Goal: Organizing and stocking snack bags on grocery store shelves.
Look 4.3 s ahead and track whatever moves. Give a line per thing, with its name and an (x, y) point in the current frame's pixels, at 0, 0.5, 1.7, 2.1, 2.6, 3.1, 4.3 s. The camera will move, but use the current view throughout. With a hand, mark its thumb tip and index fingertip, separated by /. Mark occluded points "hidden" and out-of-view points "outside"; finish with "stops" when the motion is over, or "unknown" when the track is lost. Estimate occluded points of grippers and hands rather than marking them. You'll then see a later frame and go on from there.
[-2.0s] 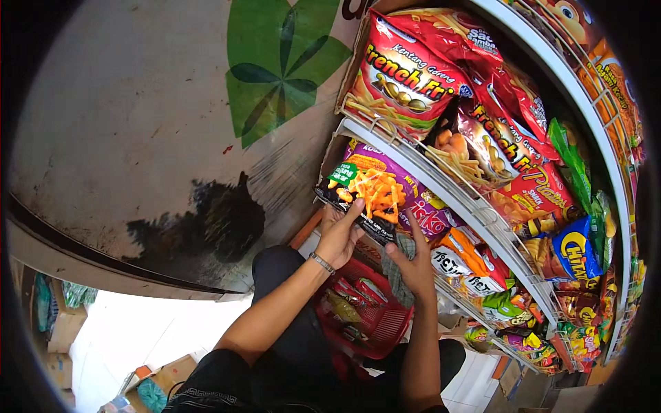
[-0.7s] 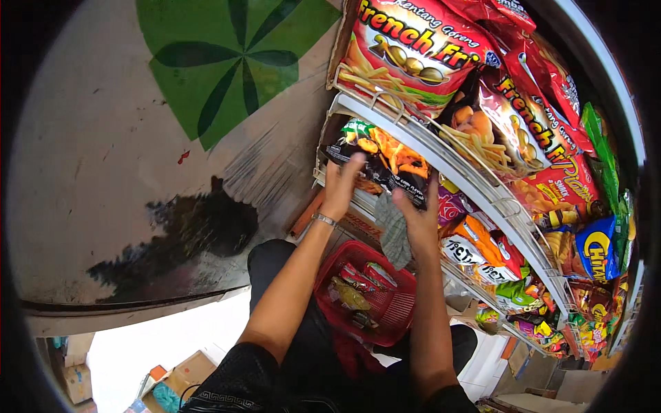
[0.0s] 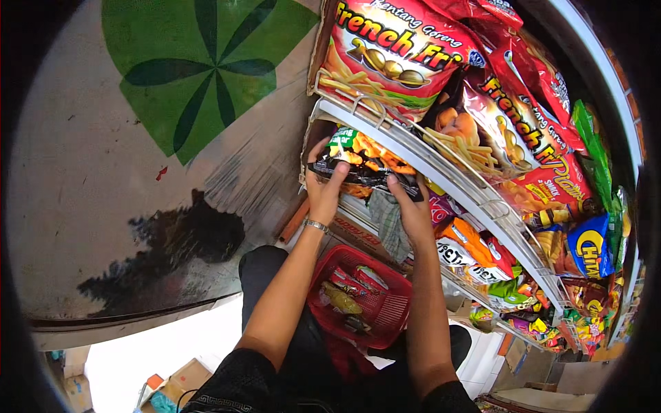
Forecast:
black snack bag: (367, 160) (367, 157) (359, 154) (351, 151) (360, 156) (360, 152) (358, 150)
grey-green cloth: (388, 223) (373, 214) (366, 203) (352, 203) (374, 217) (367, 212) (408, 342)
left hand: (346, 160)/(332, 144) (353, 137)/(342, 136) (345, 166)/(334, 148) (344, 167)/(322, 145) (320, 140)/(323, 133) (332, 124)/(329, 123) (328, 301)/(337, 288)
right hand: (390, 177)/(397, 164) (394, 165)/(396, 163) (355, 167)/(381, 151) (362, 148)/(383, 146) (374, 174)/(396, 161) (378, 171)/(386, 164) (392, 328)/(396, 310)

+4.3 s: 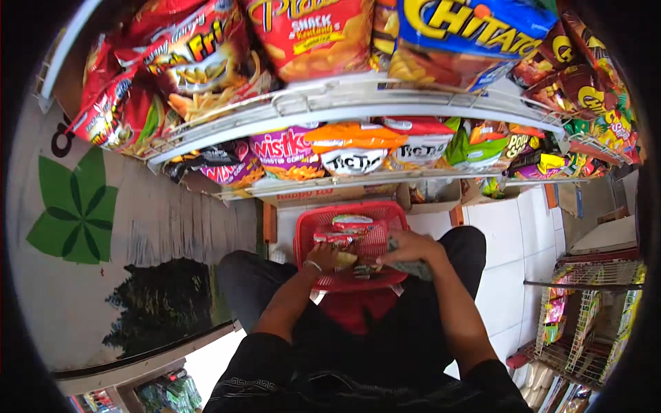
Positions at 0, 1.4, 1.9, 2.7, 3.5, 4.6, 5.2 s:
grey-green cloth: (410, 263) (398, 270) (334, 245) (354, 221) (347, 259) (355, 255) (401, 217)
orange and gold Tic Tic snack bag: (343, 258) (342, 244) (339, 247) (347, 268) (339, 244) (329, 247) (346, 248)
left hand: (335, 264)/(335, 248) (302, 224)/(332, 216) (311, 221)/(343, 221) (352, 274)/(354, 234) (323, 226)/(338, 230) (319, 237)/(335, 235) (323, 234)/(319, 209)
right hand: (380, 260)/(382, 239) (379, 226)/(374, 218) (333, 266)/(325, 248) (353, 238)/(347, 223) (337, 272)/(333, 250) (359, 254)/(358, 232) (401, 210)/(401, 197)

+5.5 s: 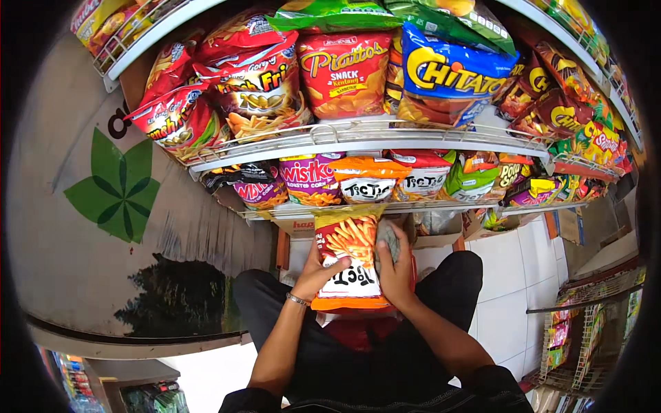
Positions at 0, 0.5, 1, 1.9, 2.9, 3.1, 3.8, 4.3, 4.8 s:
grey-green cloth: (387, 243) (387, 256) (349, 255) (389, 249) (340, 269) (365, 247) (411, 277) (421, 283) (427, 265)
orange and gold Tic Tic snack bag: (348, 258) (349, 252) (344, 262) (342, 263) (341, 255) (331, 251) (338, 233) (363, 219) (373, 192)
left hand: (348, 260)/(331, 232) (326, 256)/(340, 253) (303, 249)/(337, 238) (305, 249)/(328, 236) (301, 247)/(323, 234) (297, 247)/(324, 234) (291, 239)/(332, 229) (351, 250)/(332, 221) (361, 192)/(337, 173)
right hand: (383, 243)/(389, 224) (387, 257)/(389, 235) (345, 280)/(342, 255) (381, 248)/(386, 227) (338, 285)/(332, 266) (361, 261)/(357, 240) (388, 265)/(387, 243) (402, 257)/(392, 249) (418, 239)/(417, 206)

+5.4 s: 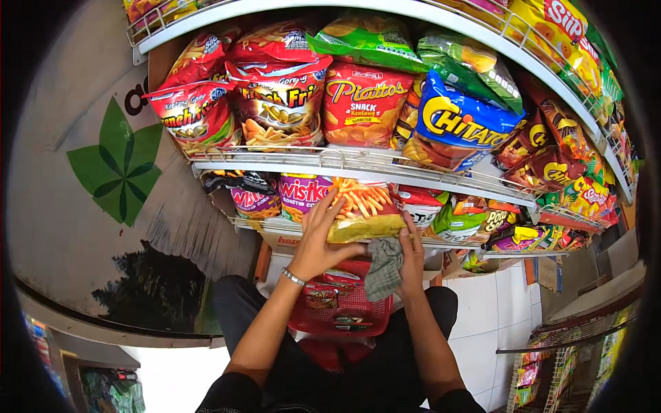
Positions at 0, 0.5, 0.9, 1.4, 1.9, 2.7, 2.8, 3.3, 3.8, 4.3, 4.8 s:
grey-green cloth: (384, 266) (385, 243) (383, 237) (405, 258) (385, 306) (383, 312) (380, 311) (395, 274) (353, 263) (355, 263) (339, 251)
orange and gold Tic Tic snack bag: (365, 209) (371, 197) (370, 194) stops
red French Fries snack bag: (322, 294) (322, 294) (322, 294) (322, 294) (324, 297) (336, 299) (334, 295) (343, 278) (343, 291) (341, 283) (336, 281)
left hand: (360, 251)/(343, 198) (363, 208)/(343, 182) (361, 194)/(338, 186) (345, 209)/(329, 193) (314, 294)/(313, 280) (331, 270)/(337, 262) (316, 253)/(321, 248) (334, 267)/(337, 262) (339, 278)/(343, 268) (325, 268)/(332, 263) (319, 259)/(331, 259)
right hand: (406, 229)/(403, 212) (395, 209)/(404, 192) (391, 195)/(398, 187) (419, 229)/(421, 222) (366, 287)/(375, 283) (360, 310)/(357, 291) (359, 303)/(355, 291) (395, 260)/(402, 249) (351, 271)/(354, 255) (358, 269)/(365, 250) (348, 265)/(349, 244)

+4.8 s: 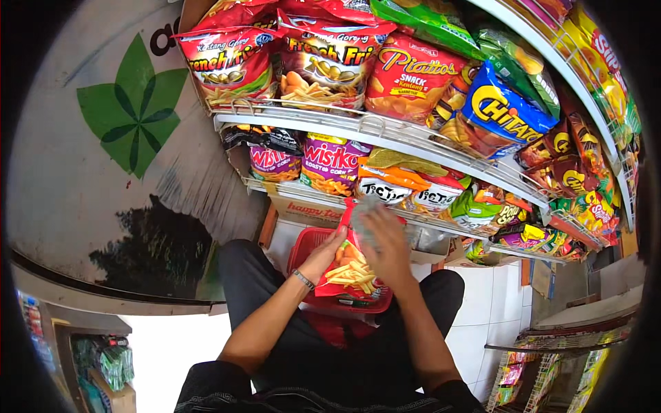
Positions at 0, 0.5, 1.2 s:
grey-green cloth: (366, 222) (363, 269) (402, 231)
red French Fries snack bag: (354, 253) (345, 241) (349, 253)
left hand: (338, 228)/(348, 230) (321, 217)/(340, 228) (327, 223)/(349, 231)
right hand: (372, 237)/(376, 216) (362, 273)/(363, 253) (394, 241)/(397, 223)

